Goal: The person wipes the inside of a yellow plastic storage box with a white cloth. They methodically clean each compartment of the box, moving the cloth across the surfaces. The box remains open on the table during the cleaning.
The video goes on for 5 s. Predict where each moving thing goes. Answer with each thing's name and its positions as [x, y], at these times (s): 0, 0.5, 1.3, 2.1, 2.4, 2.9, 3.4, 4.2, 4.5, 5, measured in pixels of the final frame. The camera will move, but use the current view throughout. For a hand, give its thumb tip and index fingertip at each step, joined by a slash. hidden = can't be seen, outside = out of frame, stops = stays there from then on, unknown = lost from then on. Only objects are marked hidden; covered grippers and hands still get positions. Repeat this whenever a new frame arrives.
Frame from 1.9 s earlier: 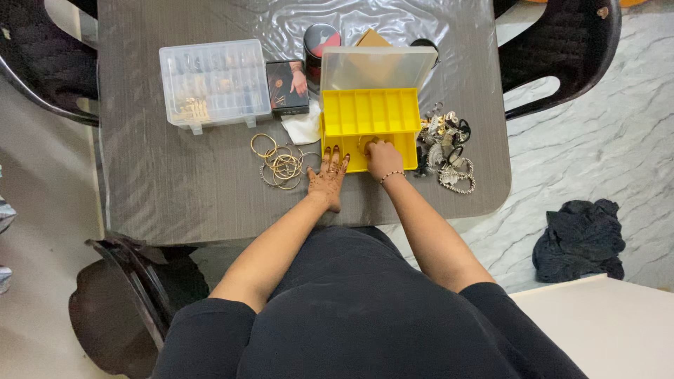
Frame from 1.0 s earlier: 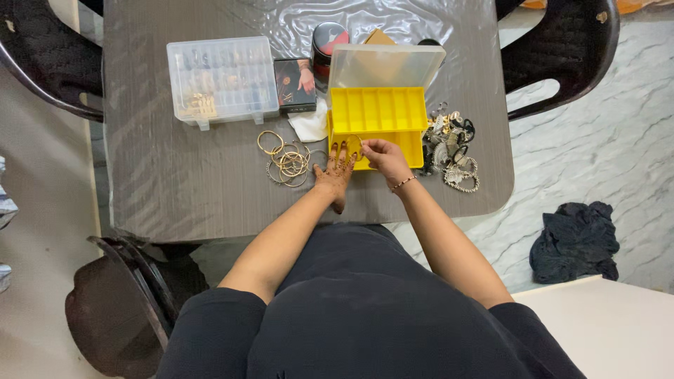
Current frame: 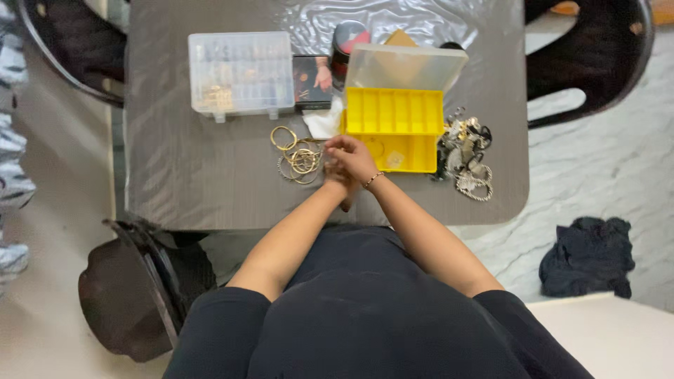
small clear case with pale contents: [395, 160] [395, 160] [395, 160] [395, 160] [395, 160] [397, 157] [395, 150] [363, 146] [333, 143] [317, 144]
thin gold bangle: [374, 149] [379, 152] [366, 153] [309, 146] [304, 147] hidden hidden hidden hidden hidden
left hand: [347, 204]/[360, 158] [344, 204]/[366, 157] [346, 205]/[365, 159] [353, 183]/[356, 156] [350, 189]/[359, 157] [349, 193]/[370, 149] [348, 195]/[367, 150] [343, 199]/[360, 161] [357, 167]/[353, 146] [356, 162]/[355, 140]
right hand: [329, 150]/[327, 146] [383, 158]/[377, 151] [369, 159]/[373, 154] [317, 159]/[315, 152] [317, 161]/[306, 153] [393, 156]/[395, 149] [389, 155]/[394, 140] [378, 140]/[367, 137] [347, 145]/[342, 130] [323, 151]/[323, 134]

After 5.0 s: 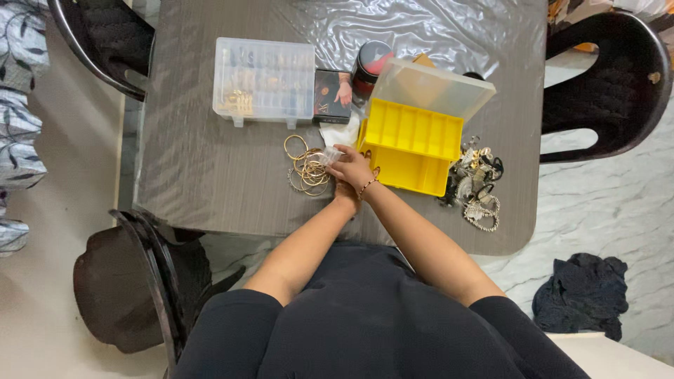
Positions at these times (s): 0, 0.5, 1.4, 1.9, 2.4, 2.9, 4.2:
small clear case with pale contents: [327, 157] [311, 159] [316, 156] stops
small clear case with dark contents: hidden hidden hidden [401, 166] [396, 173] [336, 150] [319, 149]
left hand: [365, 178]/[366, 157] [364, 184]/[368, 160] [352, 214]/[375, 168] [351, 217]/[375, 169] [356, 203]/[384, 164] [358, 187]/[367, 161] [349, 211]/[375, 165]
right hand: [333, 165]/[335, 148] [324, 171]/[321, 157] [395, 168]/[403, 154] [403, 177]/[411, 159] [390, 181]/[404, 171] [341, 160]/[344, 143] [384, 169]/[388, 146]

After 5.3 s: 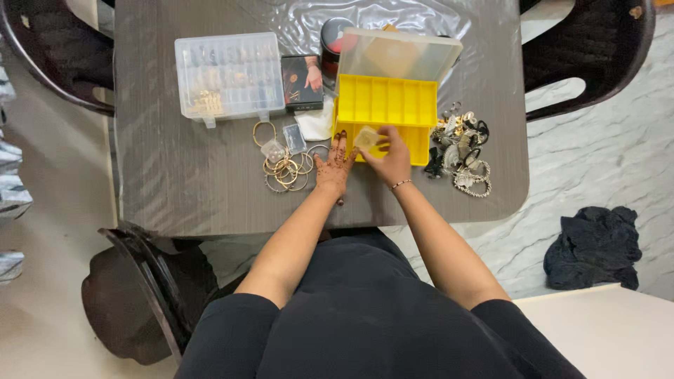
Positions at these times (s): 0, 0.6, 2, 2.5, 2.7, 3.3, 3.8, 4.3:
yellow storage box with clear lid: [386, 105] [386, 105] [379, 125] [380, 126] [383, 126] [383, 126] [383, 126] [371, 122]
white cloth: [315, 123] [315, 123] [315, 123] [315, 127] [319, 128] [303, 112] [405, 142] [402, 130]
small translucent square case: [366, 139] [302, 135] [277, 147] stops
left hand: [340, 195]/[352, 150] [344, 163]/[338, 139] [340, 198]/[353, 177] [314, 147]/[309, 137] [315, 145]/[310, 119] [283, 121]/[283, 121] [372, 148]/[371, 142] [346, 153]/[319, 141]
right hand: [362, 151]/[378, 133] [299, 145]/[301, 125] [409, 192]/[407, 176] [397, 184]/[400, 179] [408, 188]/[403, 170] [431, 168]/[433, 153] [386, 136]/[412, 98] [384, 138]/[396, 122]

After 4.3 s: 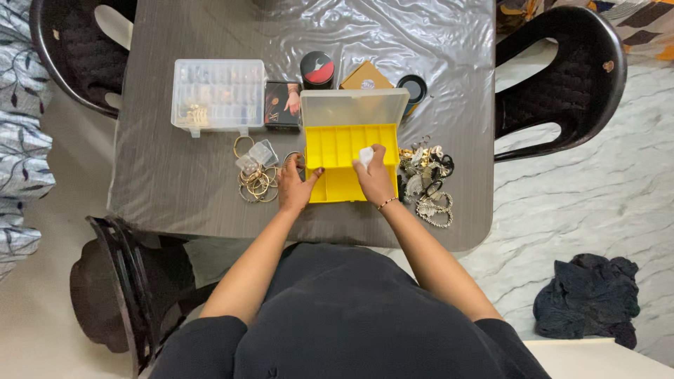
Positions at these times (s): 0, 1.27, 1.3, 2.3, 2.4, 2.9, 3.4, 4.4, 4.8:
yellow storage box with clear lid: [352, 148] [361, 160] [360, 161] [357, 153] [358, 150] [360, 159] stops
white cloth: [366, 156] [311, 134] [310, 134] [304, 143] [303, 146] [305, 144] [309, 144] [305, 147] [306, 134]
left hand: [320, 172]/[298, 158] [317, 182]/[309, 165] [318, 181]/[309, 165] [314, 176]/[305, 151] [311, 175]/[306, 149] [312, 173]/[309, 149] [328, 179]/[306, 149] [328, 183]/[308, 156] [326, 181]/[309, 158]
right hand: [358, 164]/[372, 150] [315, 155]/[312, 141] [315, 157]/[311, 142] [316, 158]/[311, 153] [317, 159]/[311, 155] [313, 158]/[313, 141] [319, 154]/[313, 146] [311, 155]/[316, 144] [312, 144]/[315, 133]

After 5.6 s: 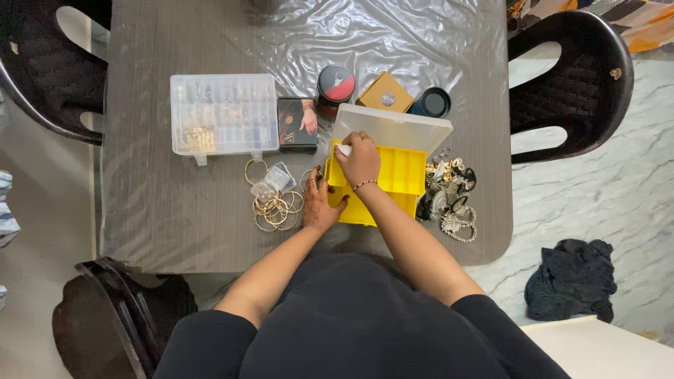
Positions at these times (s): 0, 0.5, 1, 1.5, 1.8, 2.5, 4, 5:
white cloth: [343, 151] [343, 165] [341, 173] [343, 151] [342, 156] [342, 174] [341, 182] hidden
right hand: [336, 148]/[347, 145] [336, 168]/[338, 165] [337, 175]/[337, 171] [337, 150]/[339, 149] [338, 159]/[338, 155] [337, 181]/[338, 177] [340, 190]/[335, 178] [342, 185]/[343, 185]

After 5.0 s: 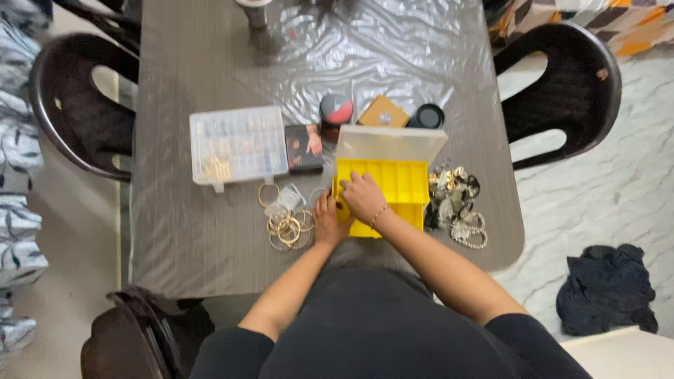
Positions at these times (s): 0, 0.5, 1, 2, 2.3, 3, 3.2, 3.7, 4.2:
yellow storage box with clear lid: [382, 182] [385, 188] [375, 188] [380, 188] [385, 194] [385, 197] [383, 192] [381, 191] [383, 186]
left hand: [354, 214]/[334, 194] [351, 217]/[334, 199] [343, 216]/[327, 203] [343, 215]/[328, 196] [348, 215]/[330, 193] [346, 217]/[331, 196] [344, 216]/[329, 200] [344, 212]/[325, 189] [345, 208]/[325, 183]
right hand: [348, 197]/[349, 197] [341, 205]/[346, 196] [340, 173]/[337, 166] [336, 192]/[341, 194] [338, 196]/[339, 194] [351, 173]/[351, 174] [343, 171]/[343, 170] [340, 179]/[339, 178] [341, 188]/[340, 190]

